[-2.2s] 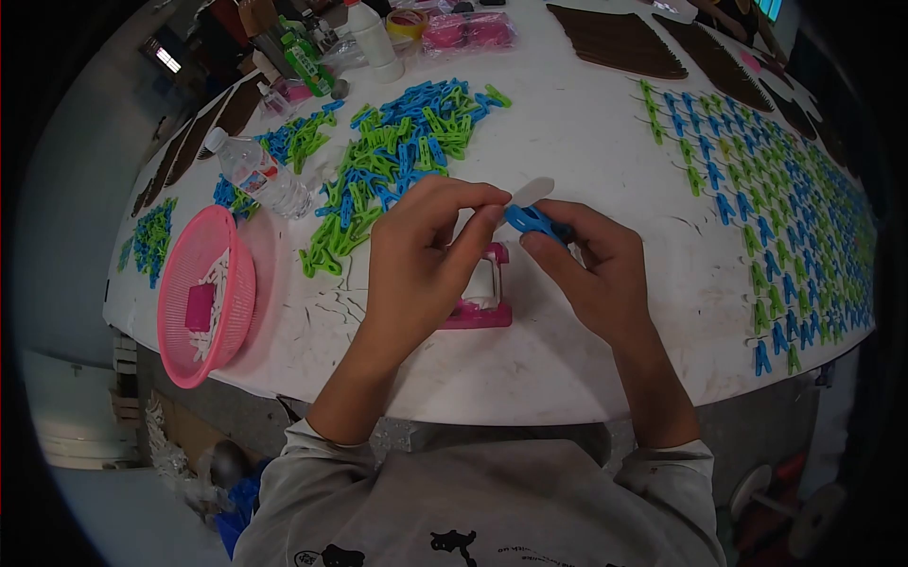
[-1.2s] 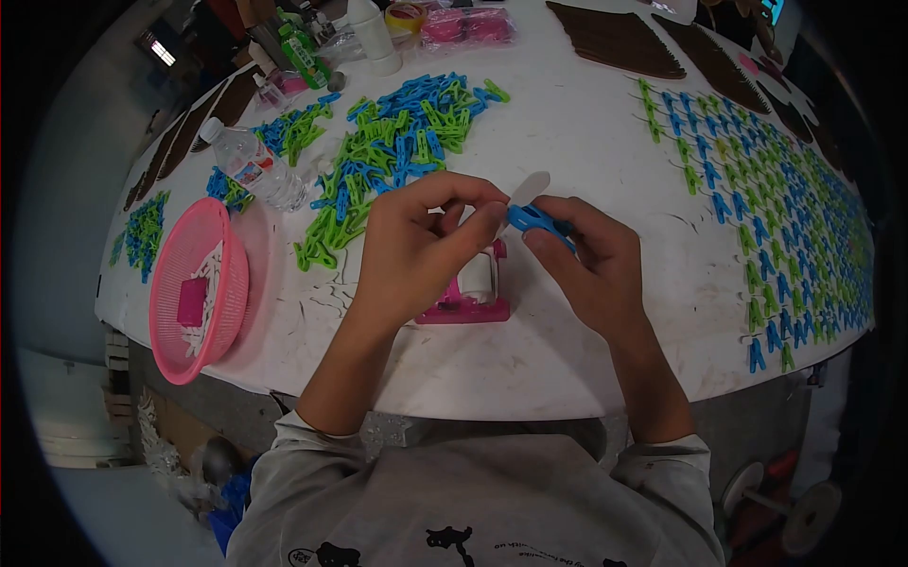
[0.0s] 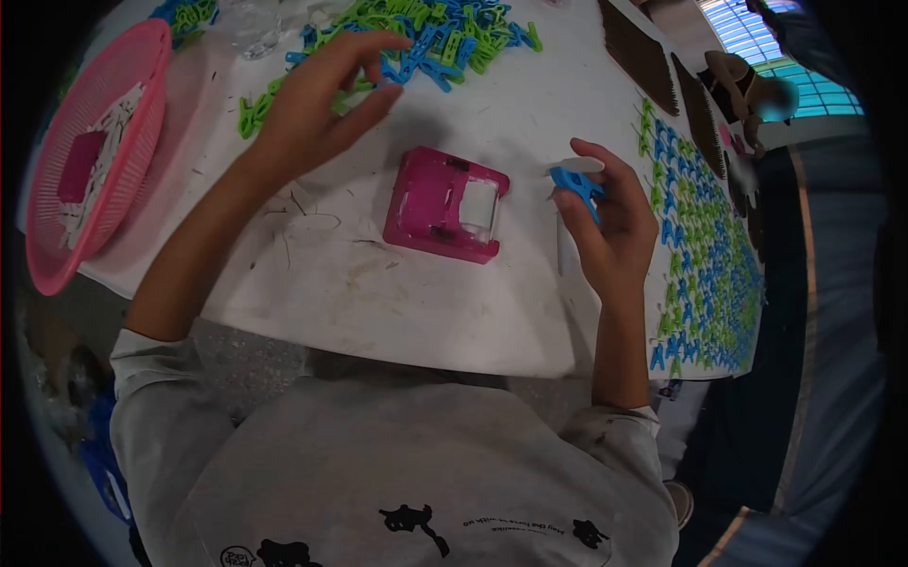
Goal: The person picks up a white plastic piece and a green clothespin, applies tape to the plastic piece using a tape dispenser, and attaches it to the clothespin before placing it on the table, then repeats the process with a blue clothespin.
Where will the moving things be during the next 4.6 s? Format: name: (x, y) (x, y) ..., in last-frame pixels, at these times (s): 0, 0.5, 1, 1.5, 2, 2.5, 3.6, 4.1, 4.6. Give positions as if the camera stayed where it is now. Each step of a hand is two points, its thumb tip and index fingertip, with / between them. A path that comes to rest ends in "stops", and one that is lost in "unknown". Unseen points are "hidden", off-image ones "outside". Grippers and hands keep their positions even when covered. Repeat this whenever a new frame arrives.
blue clothespin: (577, 190) (527, 195) (510, 195) (511, 207) (523, 213) (532, 217) (643, 219) (645, 176) (644, 173)
flat white plastic strip: (573, 166) (503, 184) (484, 187) (483, 202) (495, 207) (511, 217) (635, 204) (640, 163) (639, 162)
left hand: (389, 95)/(402, 47) (322, 139)/(322, 112) (307, 152)/(305, 127) (296, 159)/(294, 138) (291, 164)/(289, 144) (289, 173)/(287, 157) (338, 79)/(343, 74) (333, 78)/(335, 77) (330, 79)/(332, 76)
right hand: (555, 192)/(569, 163) (509, 199)/(503, 172) (493, 202)/(484, 172) (501, 212)/(489, 189) (516, 222)/(502, 196) (532, 229)/(523, 205) (644, 219)/(644, 220) (644, 174)/(646, 184) (643, 172)/(645, 182)

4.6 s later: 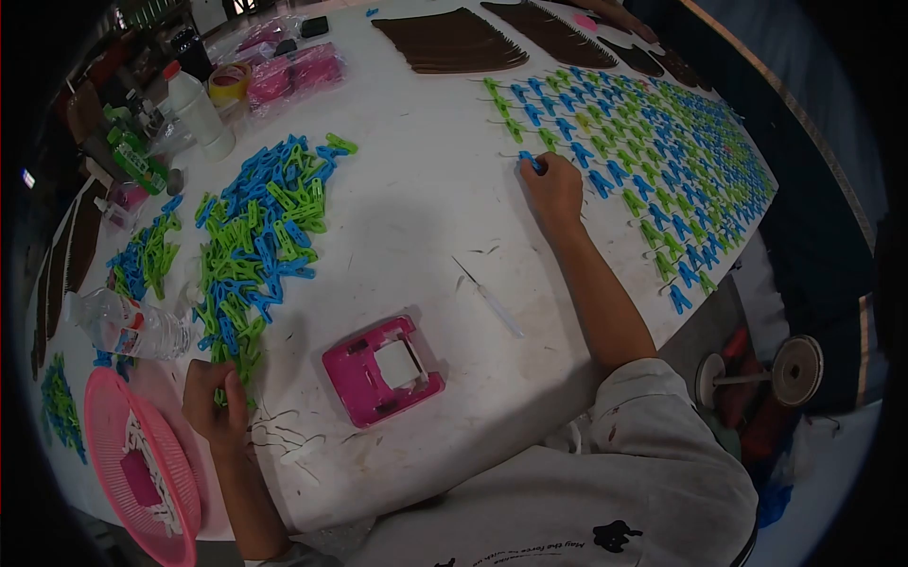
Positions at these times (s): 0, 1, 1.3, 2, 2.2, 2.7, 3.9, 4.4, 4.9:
flat white plastic strip: hidden hidden hidden hidden hidden hidden (275, 423) (286, 397) (372, 386)

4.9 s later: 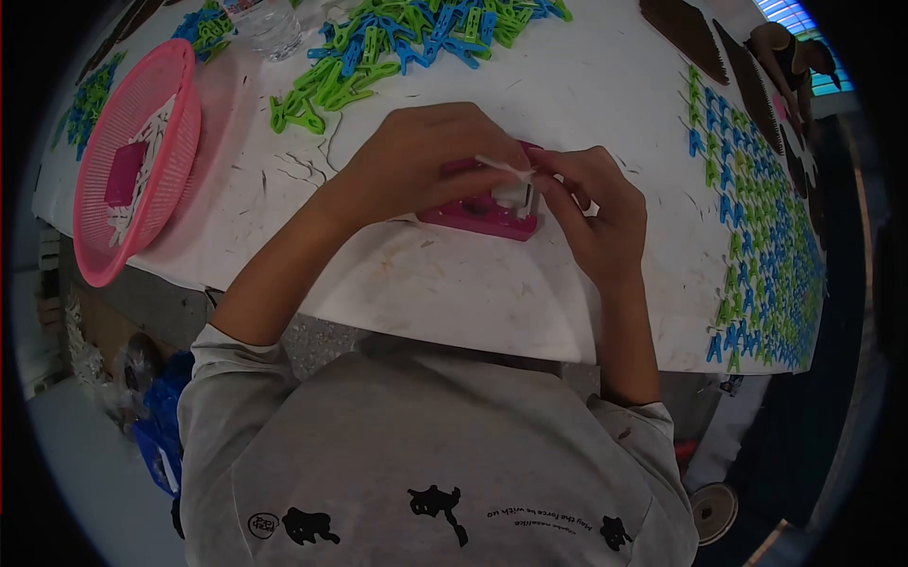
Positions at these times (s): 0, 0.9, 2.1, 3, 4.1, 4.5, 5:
flat white plastic strip: (505, 167) (517, 168) (517, 170) (547, 170) (487, 116) (415, 43) (401, 39)
blue clothespin: hidden hidden hidden hidden hidden (458, 45) (478, 56)
left hand: (502, 187)/(512, 171) (510, 168)/(520, 147) (476, 165)/(480, 155) (496, 174)/(496, 160) (478, 129)/(476, 113) (417, 58)/(405, 59) (402, 47)/(395, 54)
right hand: (541, 181)/(539, 161) (520, 175)/(528, 154) (546, 186)/(546, 166) (566, 181)/(574, 152) (511, 107)/(502, 25) (482, 68)/(473, 34) (471, 75)/(481, 57)

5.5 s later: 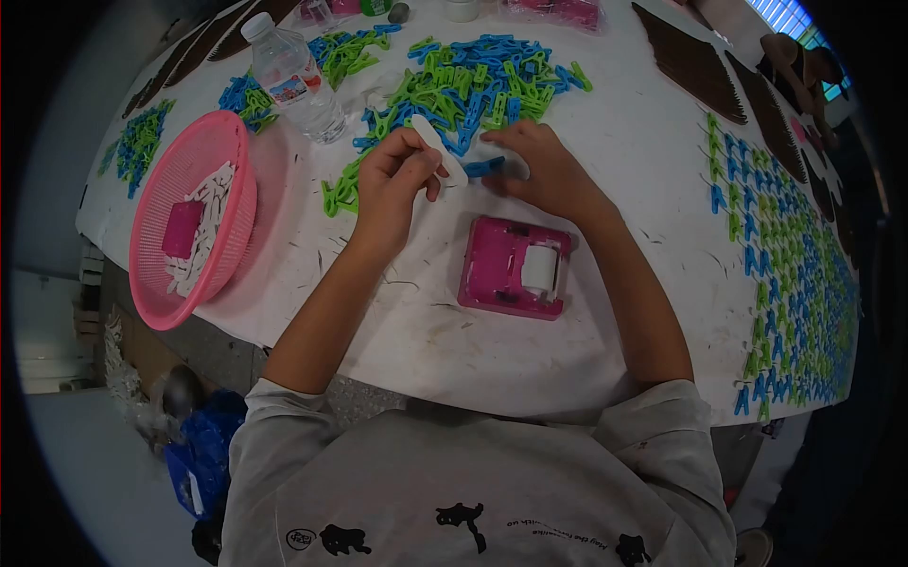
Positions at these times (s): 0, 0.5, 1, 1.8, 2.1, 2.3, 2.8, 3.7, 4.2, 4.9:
flat white plastic strip: (438, 150) (452, 145) (466, 151) (468, 153) (468, 153) (469, 153) (468, 153) (467, 159) (473, 163) (497, 198)
blue clothespin: (485, 167) (518, 148) (494, 159) (495, 159) (495, 159) (496, 160) (496, 160) (496, 168) (501, 172) (523, 210)
left hand: (430, 150)/(429, 155) (438, 153)/(439, 142) (451, 164)/(454, 145) (453, 166)/(454, 147) (455, 165)/(457, 148) (456, 167)/(457, 147) (455, 167)/(456, 148) (458, 171)/(455, 165) (461, 172)/(461, 168) (485, 213)/(478, 201)
right hand: (494, 178)/(496, 152) (528, 161)/(528, 145) (505, 174)/(504, 154) (503, 173)/(500, 153) unknown

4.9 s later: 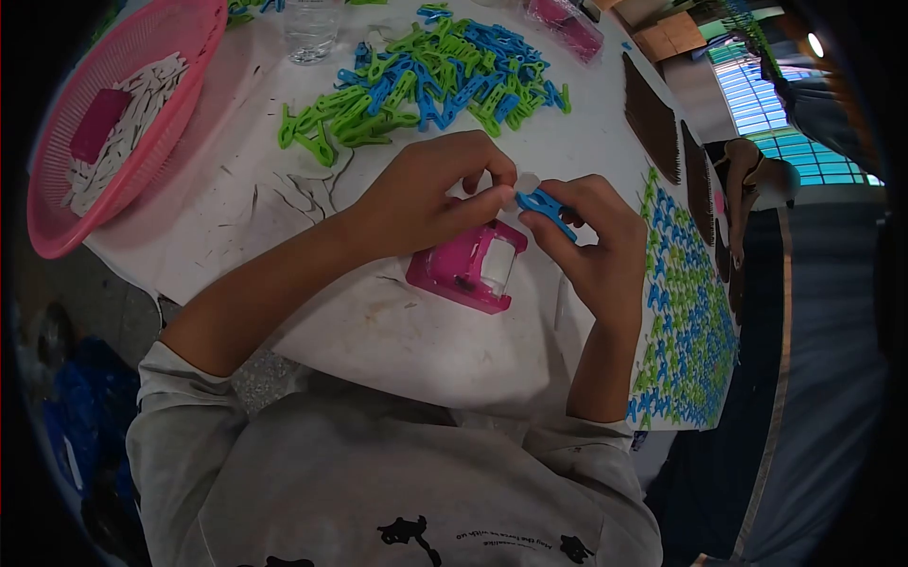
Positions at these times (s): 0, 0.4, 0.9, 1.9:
flat white plastic strip: (519, 190) (526, 207) (516, 217) (534, 211)
blue clothespin: (545, 211) (553, 233) (552, 249) (554, 230)
left hand: (504, 201)/(499, 186) (510, 218)/(510, 199) (497, 217)/(517, 204) (519, 219)/(513, 219)
right hand: (525, 221)/(541, 187) (535, 236)/(550, 206) (539, 250)/(557, 219) (546, 240)/(547, 217)

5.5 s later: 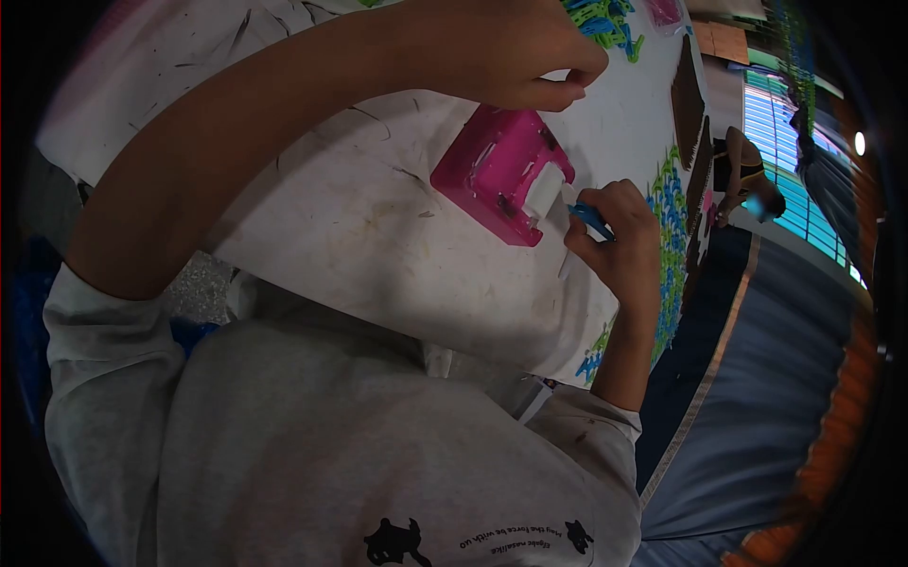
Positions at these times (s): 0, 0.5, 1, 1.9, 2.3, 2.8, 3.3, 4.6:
flat white plastic strip: (566, 206) (570, 211) (657, 232) (652, 275) (633, 284) stops
blue clothespin: (590, 220) (592, 221) (669, 254) (650, 286) (632, 296) stops
right hand: (579, 225)/(585, 200) (584, 228)/(588, 206) (649, 250)/(663, 240) (648, 289)/(639, 287) (633, 299)/(626, 302) (629, 294)/(622, 300) (627, 292)/(622, 299) (622, 302)/(618, 306)

